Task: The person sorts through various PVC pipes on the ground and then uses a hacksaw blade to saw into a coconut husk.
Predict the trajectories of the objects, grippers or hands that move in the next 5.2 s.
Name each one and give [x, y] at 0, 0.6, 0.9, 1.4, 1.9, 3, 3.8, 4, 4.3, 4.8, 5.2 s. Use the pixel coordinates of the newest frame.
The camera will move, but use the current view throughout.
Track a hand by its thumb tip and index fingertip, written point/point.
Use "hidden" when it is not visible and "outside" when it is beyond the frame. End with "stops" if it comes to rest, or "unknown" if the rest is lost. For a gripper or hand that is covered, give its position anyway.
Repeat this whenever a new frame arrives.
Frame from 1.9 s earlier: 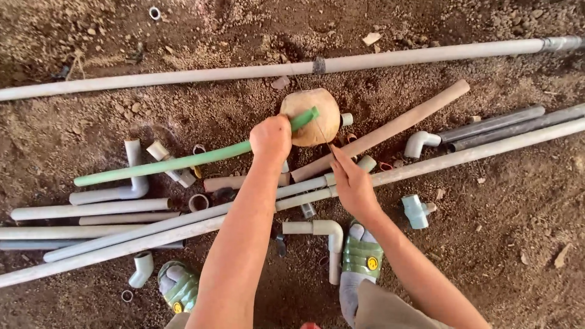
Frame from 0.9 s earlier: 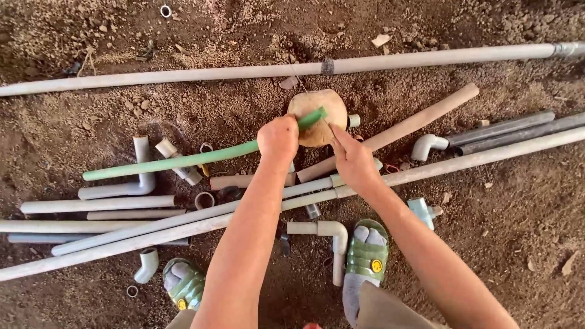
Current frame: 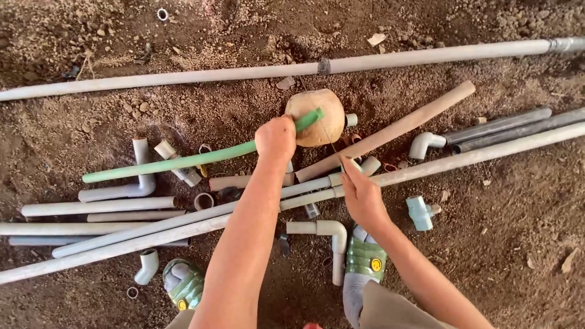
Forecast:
hacksaw blade: [331, 142] [332, 145] [334, 140] [337, 142] [337, 145] [321, 112] [326, 128] [332, 140] [321, 114] [321, 116] [333, 143]
right hand: [344, 175]/[341, 152] [346, 178]/[343, 155] [358, 177]/[352, 161] [362, 181]/[354, 166] [362, 184]/[355, 170] [338, 147]/[332, 129] [341, 160]/[339, 141] [349, 173]/[344, 153] [340, 152]/[335, 133] [340, 153]/[338, 134] [347, 182]/[345, 161]

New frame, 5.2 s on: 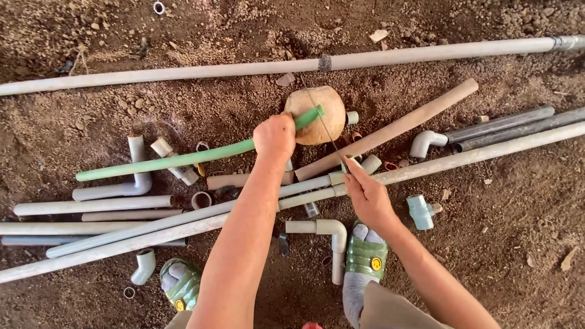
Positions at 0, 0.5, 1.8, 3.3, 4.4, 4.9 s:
hacksaw blade: [333, 142] [327, 131] hidden [326, 127] [333, 146] [327, 132]
right hand: [347, 181]/[345, 159] [341, 168]/[340, 147] unknown

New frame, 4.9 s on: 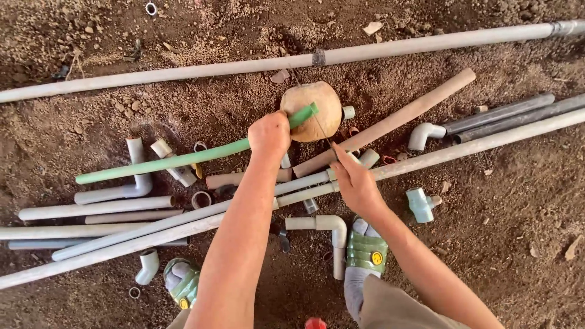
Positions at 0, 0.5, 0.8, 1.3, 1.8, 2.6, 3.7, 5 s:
green plastic pipe: [200, 156] [199, 155] [197, 155] [200, 155] [201, 156] [199, 155] [199, 155] outside
hacksaw blade: [323, 130] [319, 116] [328, 139] [330, 141] [322, 124] [322, 123] [332, 142] [231, 242]
left hand: [283, 120]/[283, 134] [283, 117]/[283, 134] [281, 115]/[283, 135] [283, 121]/[283, 132] [284, 117]/[284, 133] [283, 118]/[284, 131] [284, 119]/[285, 128] [173, 211]/[168, 184]
right hand: [337, 169]/[335, 146] [340, 168]/[338, 145] [344, 178]/[341, 153] [342, 181]/[341, 157] [334, 162]/[332, 137] [340, 162]/[338, 138] [350, 181]/[348, 159] [321, 325]/[304, 267]

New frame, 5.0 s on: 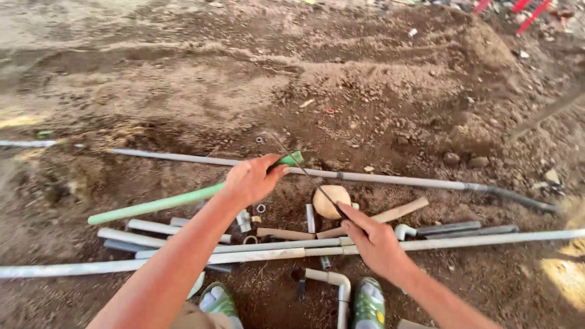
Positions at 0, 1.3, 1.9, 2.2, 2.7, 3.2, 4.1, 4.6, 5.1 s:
green plastic pipe: [198, 195] [133, 205] [107, 199] [111, 203] [136, 200] [145, 207] [136, 191] [138, 190] [141, 190]
hacksaw blade: [311, 179] [282, 197] [279, 192] [281, 188] [291, 177] [295, 179] [280, 186] [282, 188] [286, 185]
left hand: [287, 165]/[280, 163] [244, 156]/[239, 163] [248, 158]/[237, 167] [249, 158]/[235, 168] [278, 178]/[261, 182] [284, 181]/[266, 190] [260, 159]/[242, 171] [259, 162]/[243, 170] [266, 159]/[248, 171]
right hand: [349, 226]/[341, 202] [302, 237]/[298, 215] [303, 239]/[298, 218] [305, 236]/[300, 215] [310, 231]/[306, 210] [314, 230]/[311, 211] [301, 239]/[300, 216] [303, 237]/[303, 214] [306, 236]/[305, 212]

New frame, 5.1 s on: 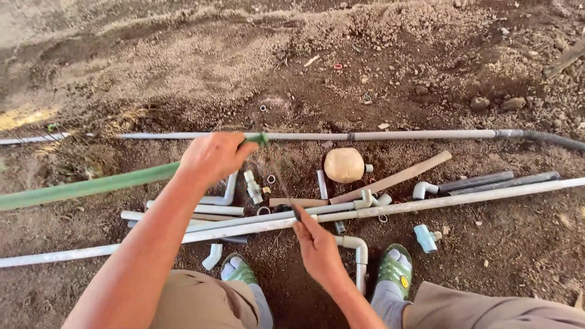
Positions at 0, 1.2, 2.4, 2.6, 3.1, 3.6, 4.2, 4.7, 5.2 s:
green plastic pipe: [131, 178] [138, 187] [160, 181] [164, 203] [141, 195] [136, 183] [155, 184] [140, 178] [142, 176]
hacksaw blade: [280, 177] [278, 179] [296, 174] [297, 169] [289, 173] [278, 178] [295, 170] [280, 179] [279, 185]
left hand: [259, 150]/[240, 162] [256, 154]/[236, 167] [284, 178]/[267, 184] [280, 174]/[266, 185] [257, 159]/[245, 166] [251, 153]/[236, 159] [281, 176]/[264, 178] [258, 154]/[238, 161] [260, 159]/[239, 166]
right hand: [299, 228]/[298, 205] [298, 234]/[299, 208] [308, 218]/[310, 208] [318, 213]/[309, 208] [310, 222]/[303, 205] [303, 228]/[300, 206] [314, 223]/[309, 204] [300, 234]/[299, 210] [298, 237]/[297, 215]

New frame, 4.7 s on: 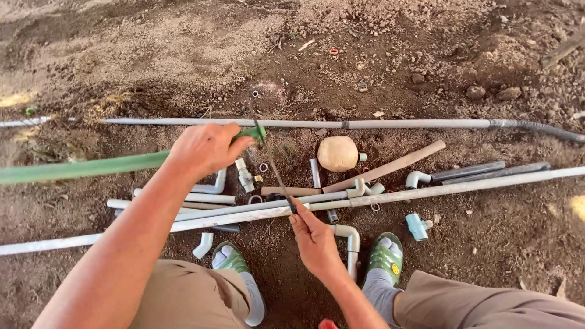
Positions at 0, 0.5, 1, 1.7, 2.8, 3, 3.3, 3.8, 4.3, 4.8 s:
green plastic pipe: [128, 163] [130, 161] [148, 158] [135, 160] [152, 171] [143, 155] [147, 170] [145, 167] [149, 157] [158, 156]
hacksaw blade: [274, 166] [273, 172] [282, 158] [273, 172] [294, 161] [286, 167] [284, 163] [282, 165] [281, 164] [298, 157]
left hand: [252, 139]/[231, 147] [253, 145]/[232, 152] [270, 159]/[250, 165] [253, 142]/[232, 147] [278, 166]/[262, 171] [265, 144]/[246, 151] [263, 157]/[247, 164] [255, 148]/[238, 154] [253, 137]/[238, 145] [287, 167]/[267, 170]
right hand: [294, 222]/[294, 198] [292, 225]/[291, 203] [297, 220]/[298, 198] [292, 225]/[294, 199] [308, 213]/[308, 193] [300, 219]/[301, 195] [304, 217]/[304, 196] [301, 217]/[301, 197] [300, 217]/[301, 198] [310, 209]/[311, 191]

